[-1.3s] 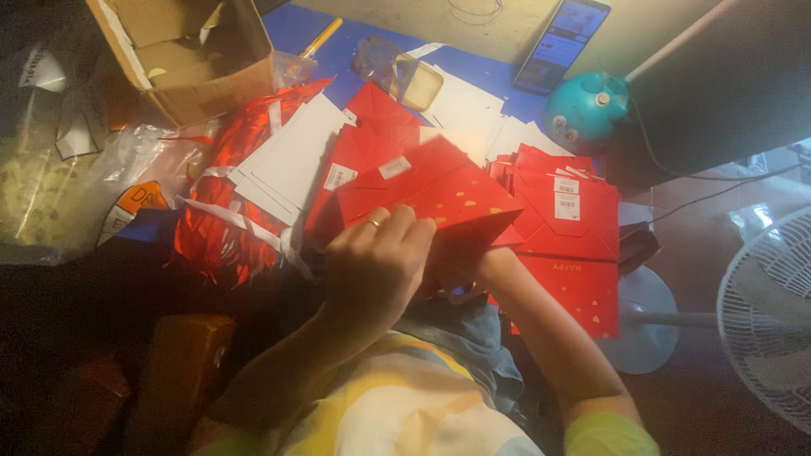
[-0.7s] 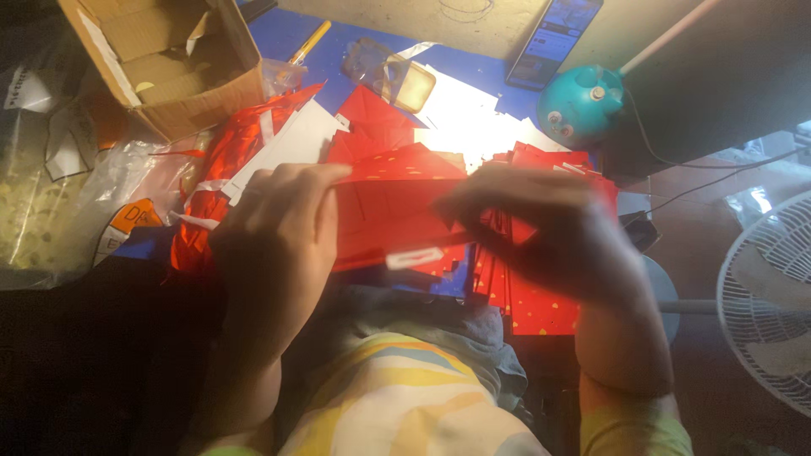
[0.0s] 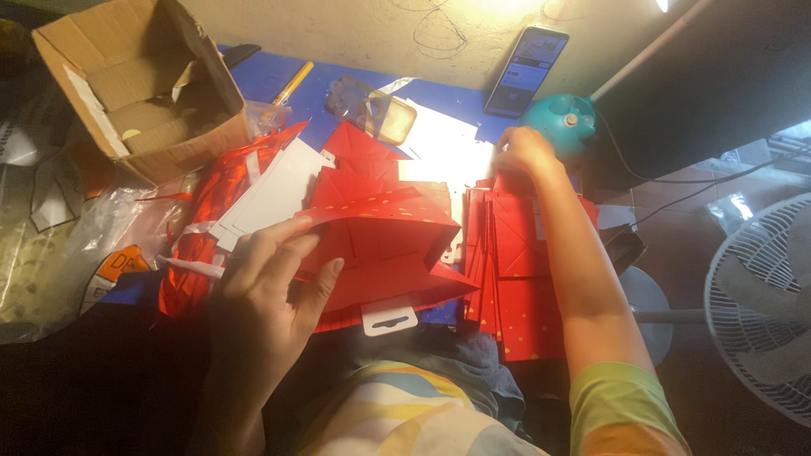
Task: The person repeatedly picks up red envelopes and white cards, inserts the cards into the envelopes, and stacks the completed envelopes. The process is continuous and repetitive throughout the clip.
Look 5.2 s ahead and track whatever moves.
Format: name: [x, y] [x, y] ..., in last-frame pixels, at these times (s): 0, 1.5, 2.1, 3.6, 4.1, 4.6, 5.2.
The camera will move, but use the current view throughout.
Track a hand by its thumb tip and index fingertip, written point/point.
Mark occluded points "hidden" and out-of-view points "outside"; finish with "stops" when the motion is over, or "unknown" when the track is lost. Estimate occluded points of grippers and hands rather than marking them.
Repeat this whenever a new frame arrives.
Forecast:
red gift bag with gold hearts: [380, 253] [371, 253] [378, 256] [377, 251] [377, 250] [372, 236] [392, 262]
white card: hidden [474, 214] [443, 205] [447, 216] [457, 217] [454, 230] [461, 224]
stack of white cards: [469, 162] [478, 225] [446, 217] [450, 231] [461, 238] stops
left hand: [336, 260]/[313, 235] [323, 256]/[299, 231] [325, 258]/[305, 230] [327, 256]/[315, 227] [329, 256]/[311, 225] [337, 257]/[311, 205] [446, 328]/[445, 318]
right hand: [494, 173]/[499, 154] [455, 173]/[454, 165] [434, 238]/[464, 174] [446, 233]/[467, 207] [476, 212]/[482, 174] [452, 231]/[478, 189] [478, 233]/[489, 198]

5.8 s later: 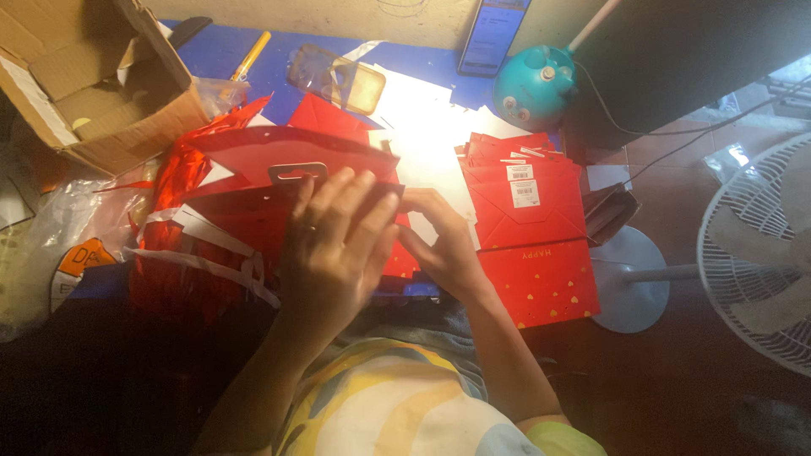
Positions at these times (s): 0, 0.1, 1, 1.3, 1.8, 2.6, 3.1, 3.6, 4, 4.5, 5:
red gift bag with gold hearts: [279, 196] [279, 201] [296, 197] [296, 197] [296, 197] [296, 197] [313, 200] [356, 209] [387, 192] [390, 207] [366, 191]
white card: [437, 184] [437, 184] [428, 189] [429, 193] [429, 190] [523, 156] [326, 88] [377, 185] [401, 229] hidden hidden
left hand: [392, 228]/[390, 199] [389, 226]/[390, 198] [449, 266]/[450, 212] [445, 263]/[444, 224] [448, 260]/[452, 231] [403, 248]/[412, 229] [284, 156]/[266, 156] [295, 244]/[273, 186] [330, 259]/[300, 198] [306, 264]/[280, 204] [307, 238]/[260, 180]
right hand: [397, 230]/[392, 197] [394, 231]/[389, 198] [477, 235]/[485, 218] [492, 230]/[488, 218] [479, 226]/[476, 210] [527, 188]/[532, 193] [388, 126]/[396, 122] [426, 203]/[430, 201] [382, 198]/[385, 194] [363, 229]/[358, 219] [337, 248]/[318, 227]

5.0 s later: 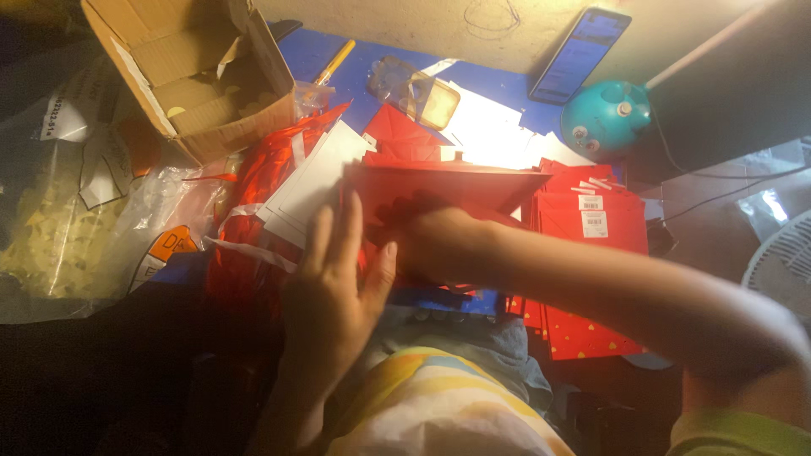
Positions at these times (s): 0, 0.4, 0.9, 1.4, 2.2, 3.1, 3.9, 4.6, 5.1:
red gift bag with gold hearts: [437, 209] [436, 197] [418, 217] [410, 226] [418, 259] [408, 272] [573, 262] [592, 261] [592, 261]
red gift bag with gold hearts: hidden [446, 271] [446, 271] [446, 271] [446, 271] [446, 271] [446, 271] [446, 271] [408, 217]
white card: [531, 203] [531, 203] [531, 203] [531, 203] [531, 203] [531, 203] [531, 203] [488, 191] [512, 186]
stack of white cards: [506, 222] [506, 222] [506, 222] [506, 222] [506, 222] [506, 222] [506, 222] [487, 196] [514, 191]
left hand: [388, 251]/[352, 191] [395, 230]/[341, 155] [381, 239]/[341, 168] [362, 250]/[354, 199] [320, 254]/[353, 216] [342, 275]/[351, 229] unknown
right hand: [393, 259]/[376, 236] [533, 260]/[599, 183] [455, 236]/[529, 175] [444, 240]/[453, 193] [484, 269]/[471, 208] [479, 240]/[474, 213] [590, 239]/[613, 215] [453, 229]/[465, 186] [492, 216]/[499, 181]

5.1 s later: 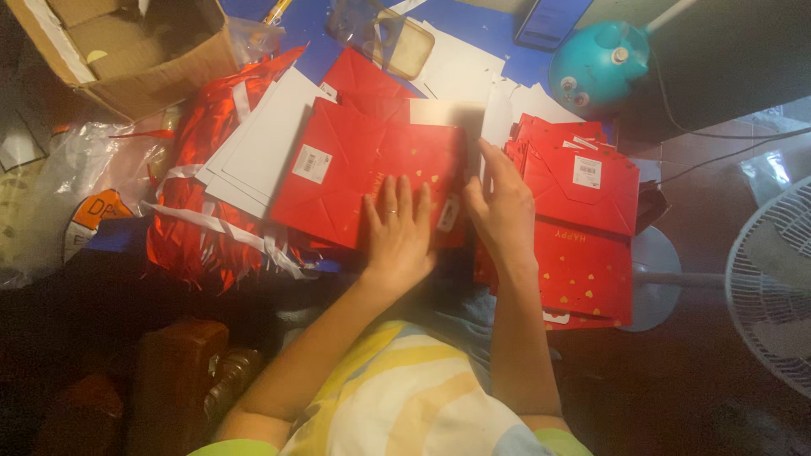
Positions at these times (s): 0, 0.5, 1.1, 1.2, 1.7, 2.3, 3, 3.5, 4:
red gift bag with gold hearts: [374, 180] [336, 170] [342, 151] [374, 169] [389, 168] [366, 149] [359, 153] [384, 180] [405, 171]
white card: [488, 146] [463, 154] [476, 156] [476, 156] [476, 156] [460, 162] [462, 156] [681, 184] [403, 212]
stack of white cards: [488, 152] [465, 160] [499, 199] stops
left hand: [429, 254]/[418, 186] [380, 245]/[380, 193] [344, 205]/[351, 170] [349, 212]/[359, 175] [310, 165]/[328, 118] [306, 160]/[295, 137] [313, 196]/[283, 106] [324, 203]/[315, 111] [329, 211]/[356, 131]
right hand: [474, 179]/[484, 140] [441, 195]/[447, 169] [380, 231]/[369, 227] [397, 236]/[376, 235] [380, 212]/[371, 203] [460, 144]/[502, 134] [478, 142]/[491, 132] [588, 138]/[600, 121] [448, 188]/[447, 185]

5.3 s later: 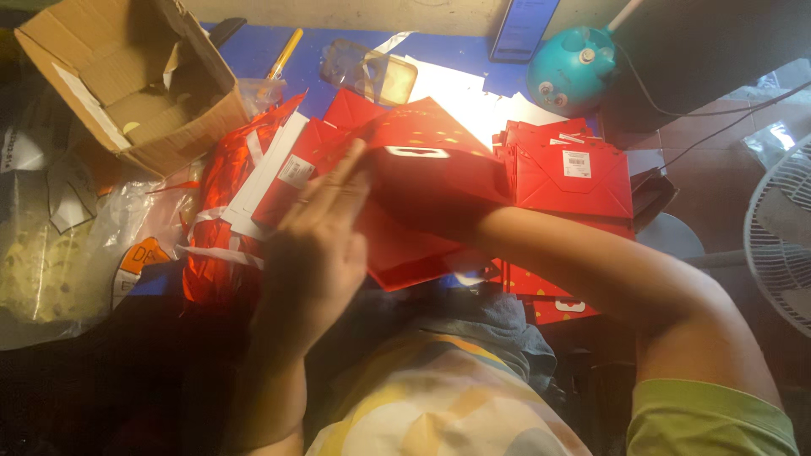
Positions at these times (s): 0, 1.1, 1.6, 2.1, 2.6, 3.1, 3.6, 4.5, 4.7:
red gift bag with gold hearts: [424, 190] [381, 184] [364, 207] [394, 223] [394, 255] [392, 268] [388, 260] [563, 216] [569, 216]
left hand: [343, 230]/[364, 172] [330, 199]/[277, 145] [332, 237]/[322, 203] [324, 231]/[332, 203] [335, 258]/[332, 244] [319, 254]/[321, 251] [321, 250]/[333, 240] [476, 256]/[499, 223] [524, 271]/[532, 230]
right hand: [376, 197]/[367, 183] [451, 187]/[443, 172] [417, 231]/[431, 163] [432, 252]/[440, 196] [455, 234]/[433, 224] [439, 246]/[444, 233] [446, 235]/[443, 224] [613, 219]/[619, 193] [601, 217]/[629, 194]

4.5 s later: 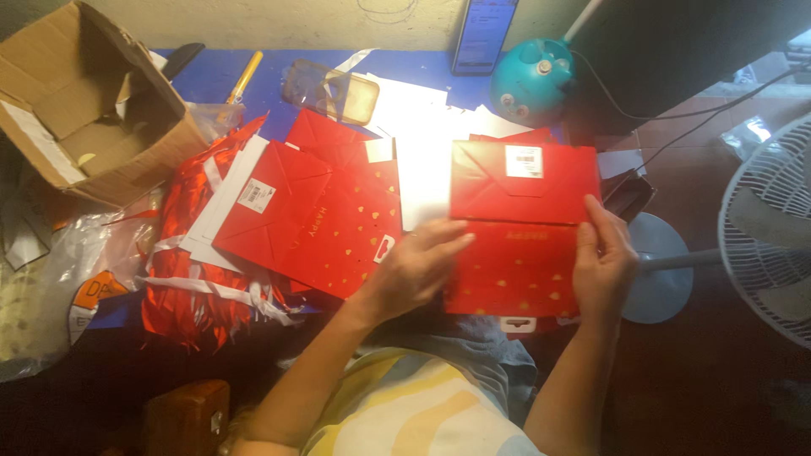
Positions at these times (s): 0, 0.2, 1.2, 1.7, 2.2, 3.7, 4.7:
red gift bag with gold hearts: [308, 222] [308, 222] [308, 222] [308, 222] [298, 212] [317, 224] [275, 180]
left hand: [447, 268]/[467, 235] [497, 280]/[504, 238] [512, 296]/[506, 249] [440, 236]/[434, 195] [377, 249]/[357, 217] [258, 194]/[268, 167] [307, 210]/[247, 147]
right hand: [582, 224]/[586, 198] [573, 222]/[600, 198] [526, 240]/[570, 202] [438, 253]/[452, 210] [402, 267]/[403, 229] [338, 245]/[333, 238] [430, 175]/[435, 119]

